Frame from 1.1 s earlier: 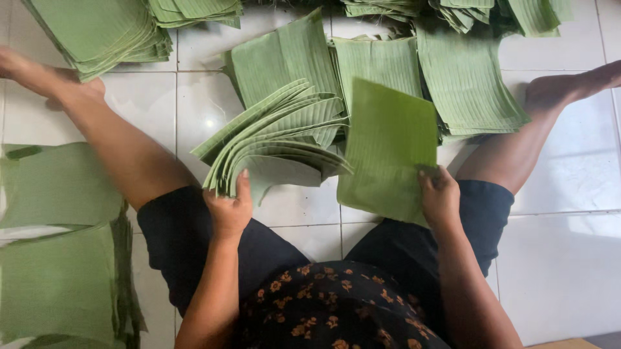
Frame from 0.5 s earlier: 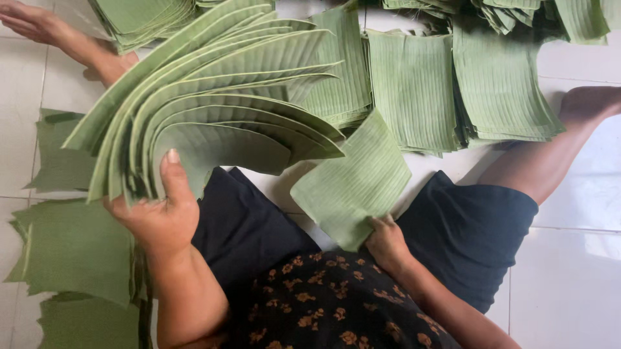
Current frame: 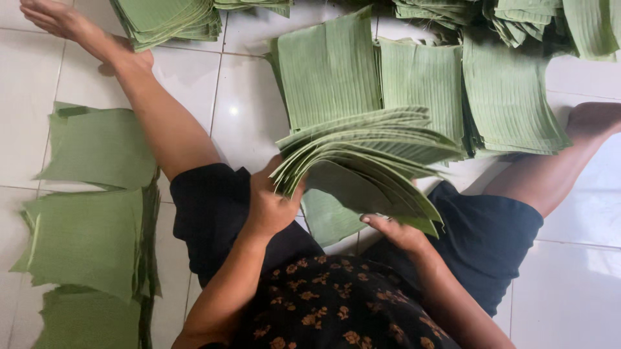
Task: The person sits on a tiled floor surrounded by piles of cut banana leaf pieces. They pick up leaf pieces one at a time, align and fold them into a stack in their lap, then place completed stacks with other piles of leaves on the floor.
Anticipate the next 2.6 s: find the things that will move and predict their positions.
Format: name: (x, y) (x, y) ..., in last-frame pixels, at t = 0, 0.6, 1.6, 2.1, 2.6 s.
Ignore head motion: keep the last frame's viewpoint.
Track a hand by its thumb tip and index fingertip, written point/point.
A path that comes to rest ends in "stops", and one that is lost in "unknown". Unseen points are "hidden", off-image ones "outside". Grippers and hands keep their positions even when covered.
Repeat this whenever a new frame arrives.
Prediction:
stack of banana leaf pieces: (359, 160) (364, 166) (359, 174) (363, 183) (345, 158)
small bunch of banana leaf pieces: hidden hidden (357, 147) (500, 112) outside
left hand: (303, 174)/(301, 158) (329, 182)/(328, 164) (331, 190)/(324, 155) (327, 180)/(327, 161) (307, 171)/(304, 160)
right hand: (363, 217)/(373, 183) (409, 193)/(415, 155) (380, 157)/(370, 150) unknown

